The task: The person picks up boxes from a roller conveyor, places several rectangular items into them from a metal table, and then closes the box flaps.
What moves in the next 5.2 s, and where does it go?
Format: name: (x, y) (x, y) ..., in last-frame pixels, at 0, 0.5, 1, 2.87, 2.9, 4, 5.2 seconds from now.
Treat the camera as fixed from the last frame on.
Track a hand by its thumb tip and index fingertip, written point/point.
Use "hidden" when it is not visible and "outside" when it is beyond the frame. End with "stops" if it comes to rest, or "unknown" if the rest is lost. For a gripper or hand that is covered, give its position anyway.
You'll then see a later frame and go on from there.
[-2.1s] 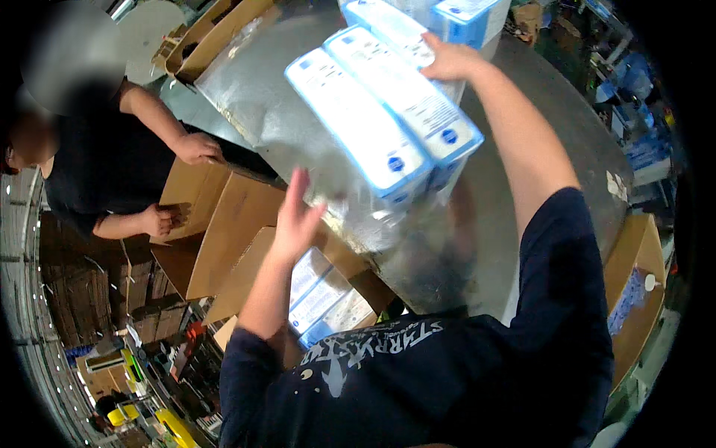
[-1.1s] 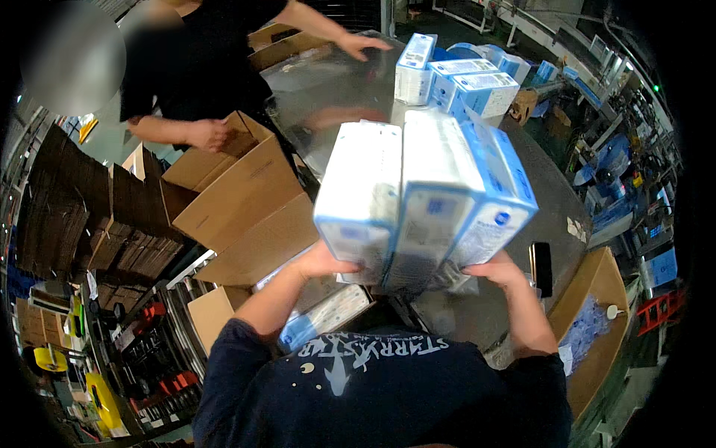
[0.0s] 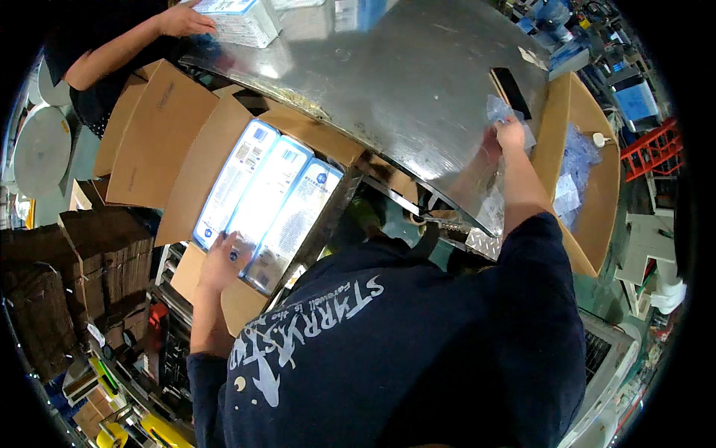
brown cardboard box: (260, 213) (260, 213) (260, 213) (260, 213) (277, 212) (247, 250) (165, 344)
small clear plastic hook packet: (506, 118) (523, 135) (231, 130) hidden hidden hidden hidden
left hand: (249, 258)/(232, 232) (268, 219)/(260, 196) (265, 194)/(271, 167) (244, 274)/(233, 269) (237, 281)/(228, 280) (253, 285)/(211, 282) (155, 351)/(149, 349)
right hand: (498, 122)/(505, 118) (528, 121)/(529, 124) (267, 156)/(276, 171) (289, 249)/(278, 240) (288, 252)/(277, 242) (202, 180)/(218, 170) (163, 323)/(159, 298)

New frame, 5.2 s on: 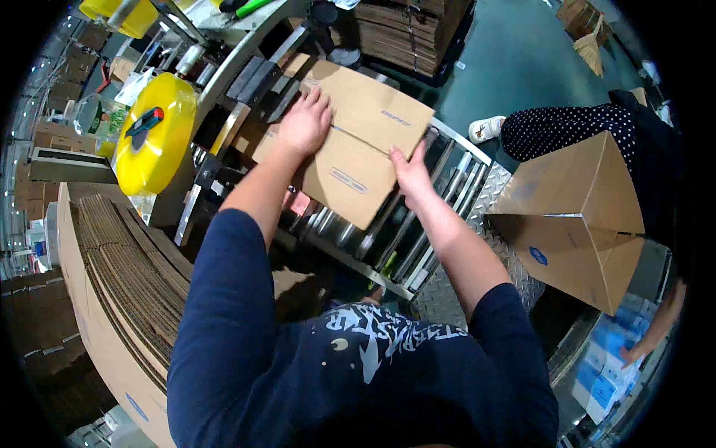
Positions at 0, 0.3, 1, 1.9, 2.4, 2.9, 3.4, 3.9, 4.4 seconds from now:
brown cardboard box: (347, 137) (323, 127) (309, 304) hidden hidden hidden hidden hidden hidden
brown cardboard box: (106, 347) (106, 347) (118, 351) hidden (499, 387) (518, 408) (512, 370) (501, 360) (527, 322)
left hand: (335, 114)/(332, 96) (360, 164)/(373, 135) (187, 396)/(171, 383) unknown
right hand: (391, 150)/(420, 140) (424, 287)/(425, 285) (470, 337)/(473, 327) (490, 387)/(519, 359) (503, 436)/(513, 424) (543, 416)/(544, 405) (499, 374)/(506, 352) (521, 382)/(536, 366) (559, 364)/(556, 343)

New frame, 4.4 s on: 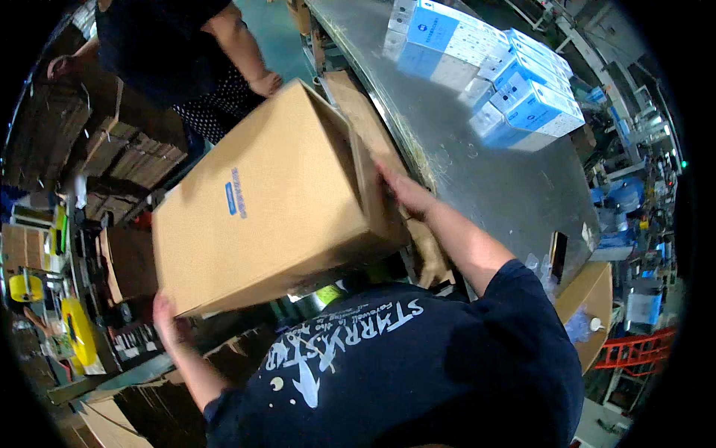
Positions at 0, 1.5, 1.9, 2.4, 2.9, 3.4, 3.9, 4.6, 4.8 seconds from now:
brown cardboard box: (274, 202) (328, 188) stops
blue and white tissue pack: (537, 115) (545, 110) (492, 141) (492, 141) (492, 141) (461, 186) (416, 92) (290, 182) (314, 202)
blue and white tissue pack: hidden (542, 76) (537, 86) (473, 92) (473, 92) (501, 192) (477, 120) (306, 246) (326, 237)
blue and white tissue pack: hidden (462, 32) (462, 32) (448, 28) (496, 58) (563, 165) (560, 129) (337, 263) (341, 261)
left hand: (168, 296)/(169, 284) (410, 141)/(413, 117) (425, 150)/(425, 127) (432, 153)/(431, 129) (424, 148)/(422, 119) (495, 136)/(478, 131) (459, 111)/(453, 92) (260, 197)/(266, 160) (309, 210)/(291, 197)
right hand: (380, 168)/(374, 162) (534, 107)/(523, 77) (527, 86)/(529, 72) (483, 44)/(488, 25) (516, 95)/(520, 71) (565, 181)/(564, 167) (526, 183)/(530, 151) (449, 277)/(416, 255) (459, 243)/(442, 209)

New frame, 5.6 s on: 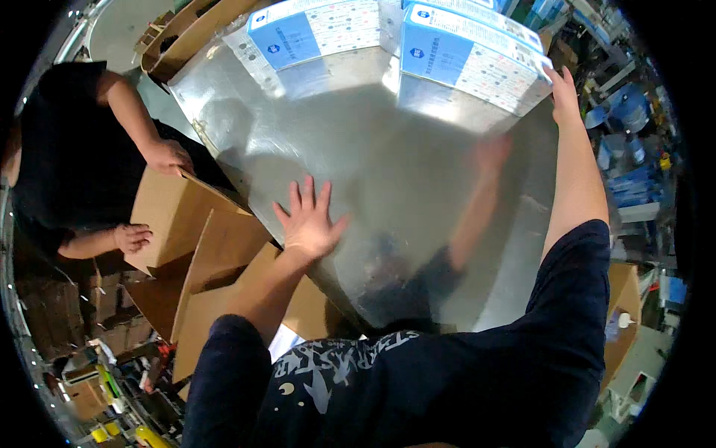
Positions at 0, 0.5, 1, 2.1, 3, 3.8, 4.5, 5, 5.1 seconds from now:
blue and white tissue pack: (475, 62) (394, 71) (394, 71) (294, 123) (156, 359) (236, 354) stops
blue and white tissue pack: (487, 17) (462, 35) (434, 43) (353, 112) (224, 395) (256, 378) stops
blue and white tissue pack: hidden hidden (432, 0) (412, 67) (270, 428) (279, 417) stops
small clear plastic hook packet: hidden hidden hidden hidden hidden (525, 334) (283, 344) hidden hidden
left hand: (345, 219)/(323, 184) (339, 220)/(317, 187) (342, 219)/(322, 185) (267, 152)/(299, 137) (147, 423)/(143, 386) (264, 379)/(259, 362) (298, 370)/(290, 362) (297, 370)/(294, 362) (294, 377)/(290, 369)
right hand: (544, 65)/(560, 69) (529, 49)/(553, 51) (474, 57)/(463, 55) (406, 132)/(405, 79) (355, 424)/(337, 407) (511, 342)/(521, 334) (287, 353)/(291, 341) (291, 343)/(285, 334) (284, 344)/(274, 330)

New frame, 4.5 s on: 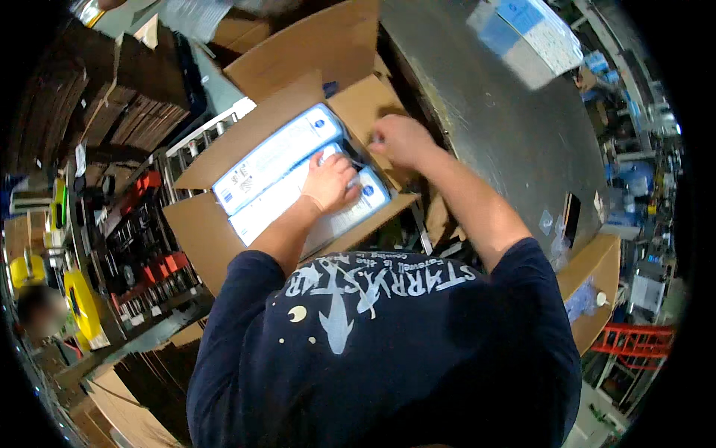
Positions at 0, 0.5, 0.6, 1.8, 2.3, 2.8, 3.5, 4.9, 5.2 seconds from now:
brown cardboard box: (296, 185) (296, 185) (296, 185) (285, 182) (161, 195) (151, 186) (129, 207) (137, 391) hidden
brown cardboard box: (129, 414) (129, 414) (129, 414) (129, 414) (129, 414) (129, 414) (129, 414) outside (210, 164)
left hand: (356, 188)/(350, 177) (355, 188)/(355, 178) (353, 191)/(356, 178) (223, 186)/(231, 190) (162, 182)/(144, 179) (160, 157)/(148, 151) (144, 177)/(137, 167) outside unknown
right hand: (374, 147)/(382, 139) (363, 154)/(358, 145) (361, 148)/(354, 132) (339, 148)/(349, 132) (204, 145)/(216, 127) (196, 123)/(200, 108) (167, 169)/(184, 143) (354, 163)/(346, 156) (360, 201)/(323, 150)

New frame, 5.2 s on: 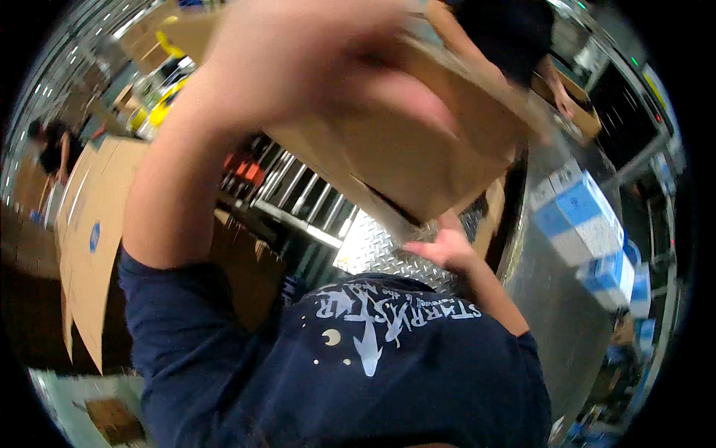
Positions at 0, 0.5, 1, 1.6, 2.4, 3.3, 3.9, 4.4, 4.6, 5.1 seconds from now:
brown cardboard box: (392, 134) (392, 208) (406, 185) (400, 207) (439, 217) (438, 265) (511, 241) stops
blue and white tissue pack: (580, 218) (580, 218) (580, 218) (580, 218) (580, 218) (577, 188) (574, 257) (563, 245) (570, 245) (564, 239)
blue and white tissue pack: (610, 280) (610, 280) (610, 280) (610, 280) (610, 280) (610, 280) (600, 270) (581, 257) stops
blue and white tissue pack: hidden hidden hidden hidden (644, 268) (644, 268) (644, 268) (644, 268) (644, 268) (618, 284)
left hand: (391, 69)/(370, 45) (361, 128)/(331, 92) (320, 154)/(358, 122) (344, 205)/(347, 166) (383, 251)/(393, 226) (381, 271)/(381, 236) (550, 284)/(556, 237) (553, 268)/(552, 235) (561, 264)/(556, 234) (557, 246)/(548, 226)
right hand: (413, 245)/(421, 202) (428, 273)/(434, 250) (496, 208)/(501, 196) (442, 168)/(454, 160) (500, 231)/(489, 207) (583, 213)/(596, 185) (583, 272)/(597, 261) (588, 277)/(584, 270) (612, 282)/(619, 272) (590, 307)/(591, 300)

